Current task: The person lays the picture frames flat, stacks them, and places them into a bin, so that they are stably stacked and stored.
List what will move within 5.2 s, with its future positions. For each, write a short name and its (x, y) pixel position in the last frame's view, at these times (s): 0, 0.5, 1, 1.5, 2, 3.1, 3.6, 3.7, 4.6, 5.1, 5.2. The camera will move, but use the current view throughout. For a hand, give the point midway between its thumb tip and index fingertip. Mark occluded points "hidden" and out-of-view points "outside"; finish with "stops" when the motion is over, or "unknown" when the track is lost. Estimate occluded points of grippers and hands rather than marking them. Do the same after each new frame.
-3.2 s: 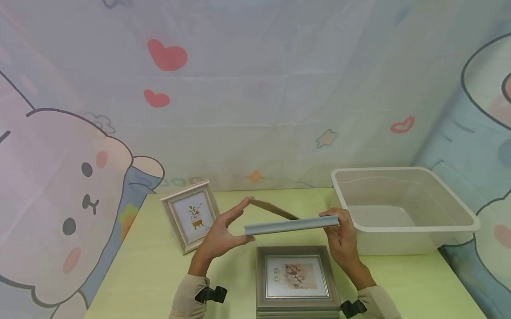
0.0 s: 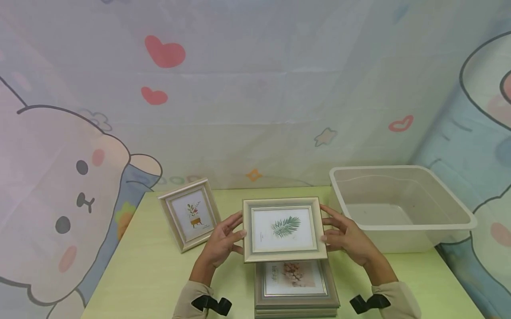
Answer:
picture frame with green leaf print: (283, 229) (285, 230) (285, 235) (287, 238) (291, 253) (297, 267) stops
left hand: (246, 217) (244, 223) (245, 226) (246, 230) (250, 243) (257, 256) stops
right hand: (314, 217) (314, 220) (314, 223) (316, 228) (319, 241) (324, 252) stops

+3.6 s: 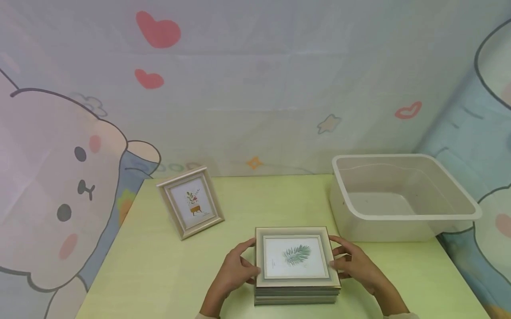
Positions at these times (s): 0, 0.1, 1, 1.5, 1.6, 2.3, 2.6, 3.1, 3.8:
left hand: (257, 249) (257, 249) (256, 248) (256, 249) (256, 249) (215, 235) (192, 231) (177, 223) unknown
right hand: (322, 243) (322, 243) (322, 242) (321, 242) (321, 241) (300, 207) (271, 193) (233, 188) unknown

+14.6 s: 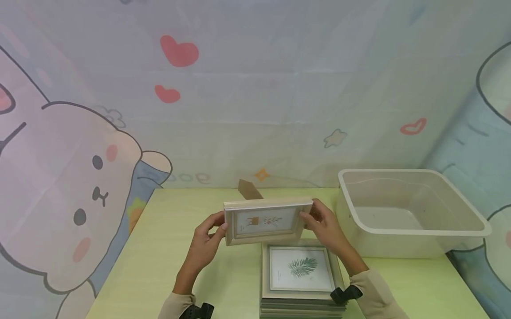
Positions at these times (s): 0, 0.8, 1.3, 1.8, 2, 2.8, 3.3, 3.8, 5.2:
picture frame with flower vase print: (267, 222) (273, 232) (272, 231) (277, 228) (279, 227) (283, 223) (283, 223) (285, 223) (278, 231)
left hand: (229, 214) (221, 212) (230, 213) (235, 210) (238, 210) (242, 210) (243, 213) (244, 217) (242, 209)
right hand: (295, 206) (303, 217) (303, 221) (306, 221) (307, 221) (310, 220) (311, 221) (312, 221) (313, 217)

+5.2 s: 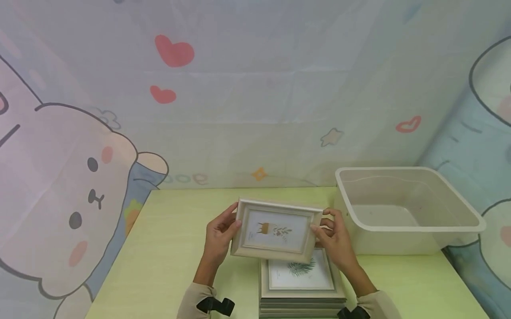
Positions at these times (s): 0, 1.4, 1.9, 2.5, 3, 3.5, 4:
picture frame with flower vase print: (276, 230) (279, 228) (282, 231) (285, 231) (288, 237) (294, 249) (298, 255)
left hand: (239, 209) (237, 219) (240, 222) (244, 223) (247, 227) (253, 237) (258, 242)
right hand: (311, 216) (312, 216) (314, 218) (316, 219) (320, 224) (324, 233) (327, 239)

